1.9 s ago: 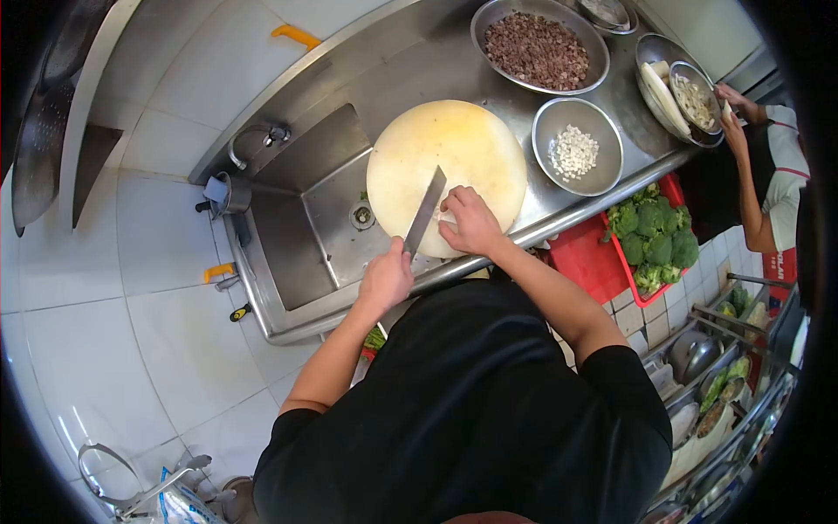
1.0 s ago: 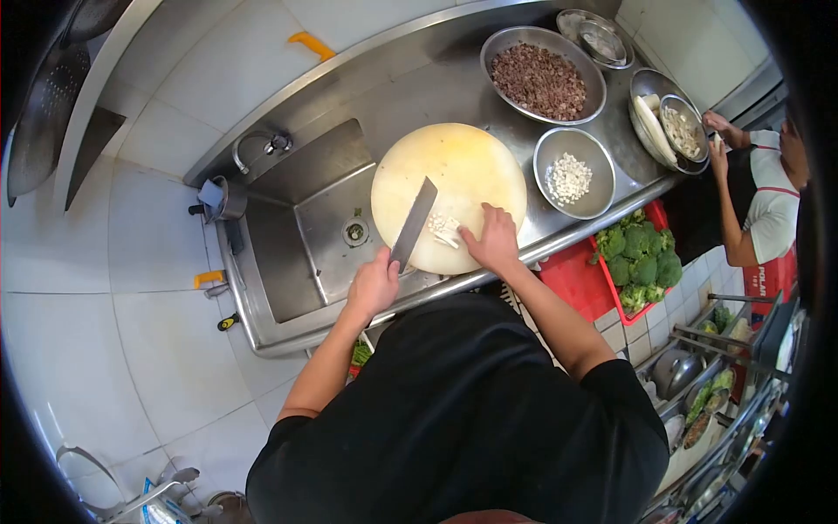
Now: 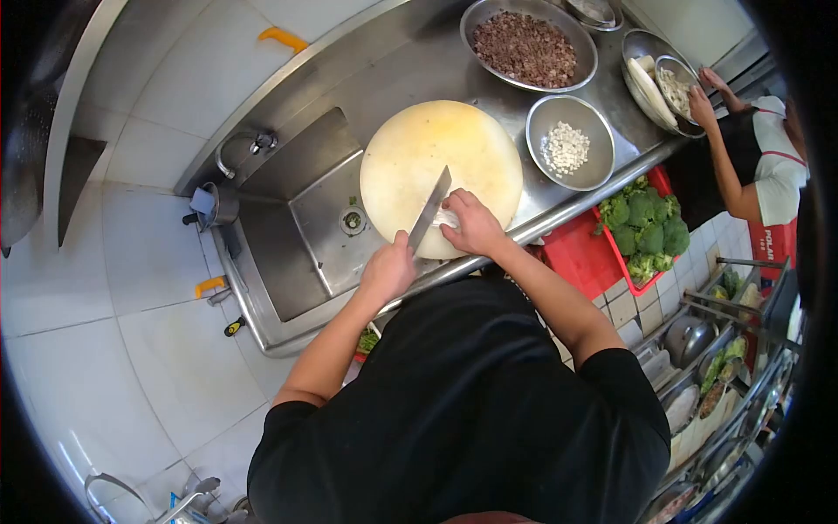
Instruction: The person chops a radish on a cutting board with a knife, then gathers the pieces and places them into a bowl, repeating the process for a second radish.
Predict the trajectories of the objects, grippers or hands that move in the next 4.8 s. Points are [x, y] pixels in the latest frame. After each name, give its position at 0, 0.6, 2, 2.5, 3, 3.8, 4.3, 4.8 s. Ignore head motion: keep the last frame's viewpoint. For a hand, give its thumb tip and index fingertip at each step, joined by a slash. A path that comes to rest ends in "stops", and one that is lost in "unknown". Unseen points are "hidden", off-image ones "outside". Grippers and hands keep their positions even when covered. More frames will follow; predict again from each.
steel cleaver with wooden handle: [428, 211] [439, 222] [420, 214] [431, 218] [447, 217] [458, 213] [460, 236] [450, 215]
bunch of cut white radish pieces: [444, 216] [448, 216] [449, 214] [450, 221] [450, 213] [448, 210] [455, 214] [473, 212]
left hand: [410, 251]/[402, 245] [422, 261]/[414, 257] [406, 252]/[397, 249] [413, 257]/[404, 252] [430, 257]/[422, 253] [444, 254]/[433, 250] [446, 273]/[437, 268] [436, 249]/[428, 245]
right hand: [446, 226]/[446, 209] [453, 225]/[454, 212] [464, 212]/[460, 196] [451, 236]/[458, 211] [458, 232]/[459, 218] [470, 228]/[469, 222] [484, 231]/[477, 225] [489, 225]/[483, 216]

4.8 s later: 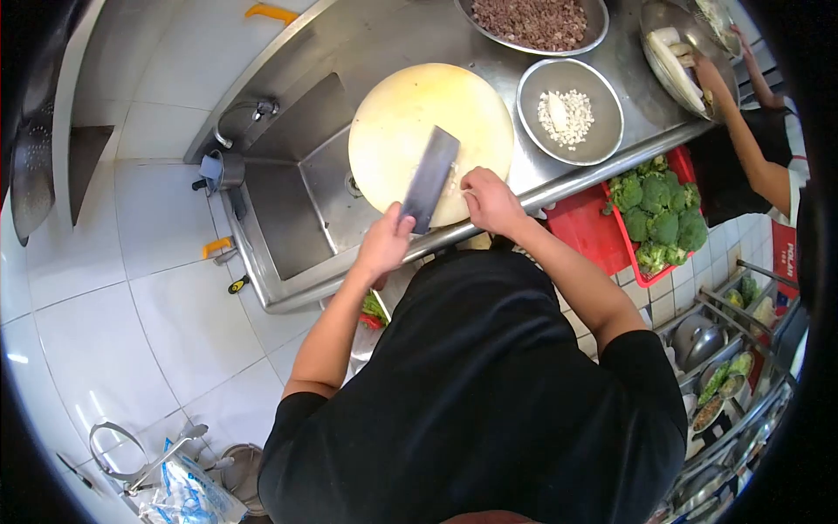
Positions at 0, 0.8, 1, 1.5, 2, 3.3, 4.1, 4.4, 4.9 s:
steel cleaver with wooden handle: [428, 183] [425, 189] [456, 164] [472, 120] [361, 205] [391, 175] [418, 206] [361, 175] [370, 179]
bunch of cut white radish pieces: [453, 181] [434, 160] [472, 136] [558, 116] hidden hidden hidden hidden hidden
peeled white radish chunk: [558, 111] [558, 111] [558, 111] [558, 111] [558, 111] [565, 115] [476, 105] [427, 170] [447, 151]
left hand: [411, 218]/[405, 213] [432, 219]/[436, 217] [457, 203]/[459, 200] [441, 151]/[443, 146] [355, 229]/[360, 231] [383, 208]/[378, 209] [389, 233]/[389, 225] [350, 207]/[350, 204] [356, 207]/[358, 201]
right hand: [470, 196]/[464, 185] [415, 169]/[446, 142] [449, 142]/[485, 115] [582, 87]/[589, 81] [404, 181]/[412, 151] [552, 124]/[563, 110] [474, 122]/[484, 93] [430, 180]/[434, 156] [435, 159]/[447, 143]

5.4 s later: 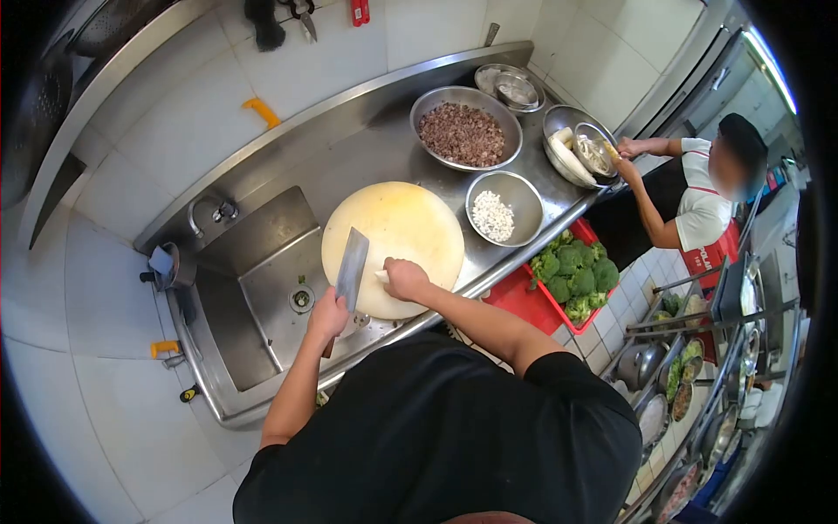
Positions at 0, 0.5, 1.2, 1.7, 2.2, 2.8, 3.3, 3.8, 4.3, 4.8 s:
steel cleaver with wooden handle: [351, 271] [350, 272] [372, 272] [360, 281] [373, 282] [307, 278] [286, 276] [365, 278] [385, 282] [387, 281]
peeled white radish chunk: [384, 275] [512, 204] [397, 272] [401, 267] [402, 272] [406, 268] [410, 264] [394, 278] stops
left hand: [342, 298]/[338, 297] [343, 300]/[339, 295] [358, 310]/[350, 307] [350, 309]/[343, 307] [359, 312]/[351, 309] [305, 309]/[308, 308] [288, 310]/[290, 308] [353, 309]/[347, 303] [371, 313]/[365, 309] [370, 315]/[362, 310]
right hand: [388, 284]/[390, 270] [500, 210]/[508, 203] [399, 280]/[399, 264] [404, 275]/[407, 262] [405, 282]/[406, 269] [381, 269]/[375, 266] [354, 296]/[350, 283] [404, 284]/[395, 270] [403, 276]/[403, 271] [403, 278]/[402, 271]

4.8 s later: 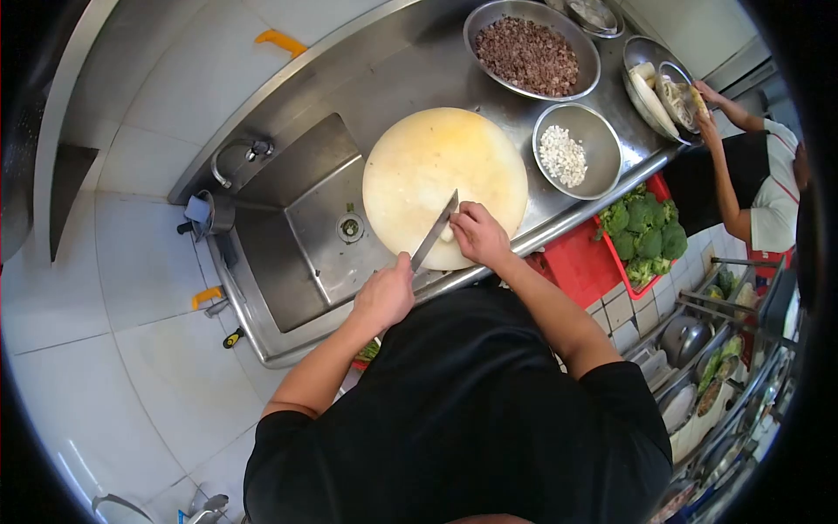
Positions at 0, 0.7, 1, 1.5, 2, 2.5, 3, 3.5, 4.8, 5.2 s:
steel cleaver with wooden handle: [433, 233] [446, 211] [437, 236] [446, 228] [440, 235] [448, 230] [439, 235] [448, 224] [434, 234] [443, 236]
peeled white radish chunk: [449, 229] [452, 231] [452, 229] [454, 230] [453, 229] [453, 227] [455, 226] [454, 226] [437, 211] [440, 210]
left hand: [411, 274]/[403, 266] [427, 250]/[419, 244] [416, 275]/[407, 270] [426, 267]/[418, 261] [420, 273]/[411, 265] [430, 265]/[421, 260] [415, 268]/[406, 262] [424, 253]/[414, 248] [413, 267]/[406, 261] [423, 273]/[415, 268]
right hand: [454, 227]/[453, 219] [458, 225]/[457, 220] [460, 225]/[457, 220] [463, 222]/[462, 218] [464, 224]/[462, 221] [467, 223]/[465, 219] [468, 224]/[464, 220] [466, 225]/[463, 222] [456, 241]/[450, 236] [460, 238]/[454, 236]

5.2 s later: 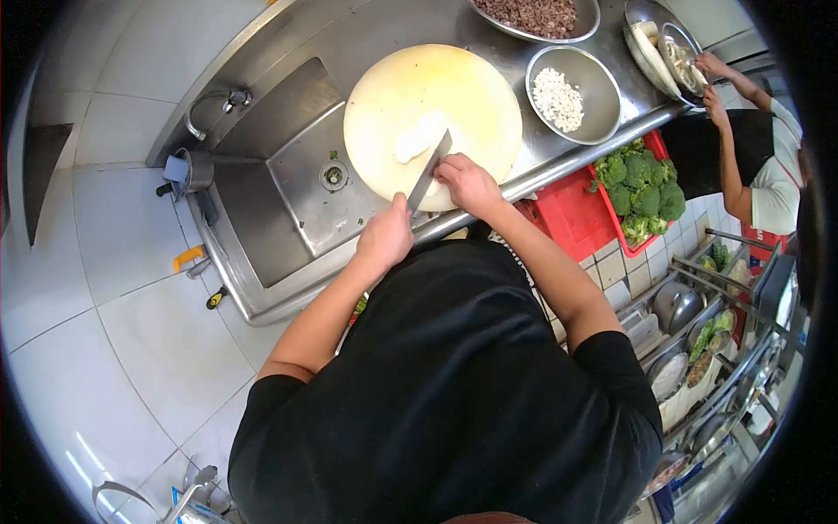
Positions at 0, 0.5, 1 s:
steel cleaver with wooden handle: [428, 174] [432, 184] [413, 161]
left hand: [407, 215]/[399, 210] [413, 225]/[402, 219] [391, 209]/[381, 206]
right hand: [447, 178]/[441, 176] [455, 184]/[447, 180] [475, 156]/[466, 148]

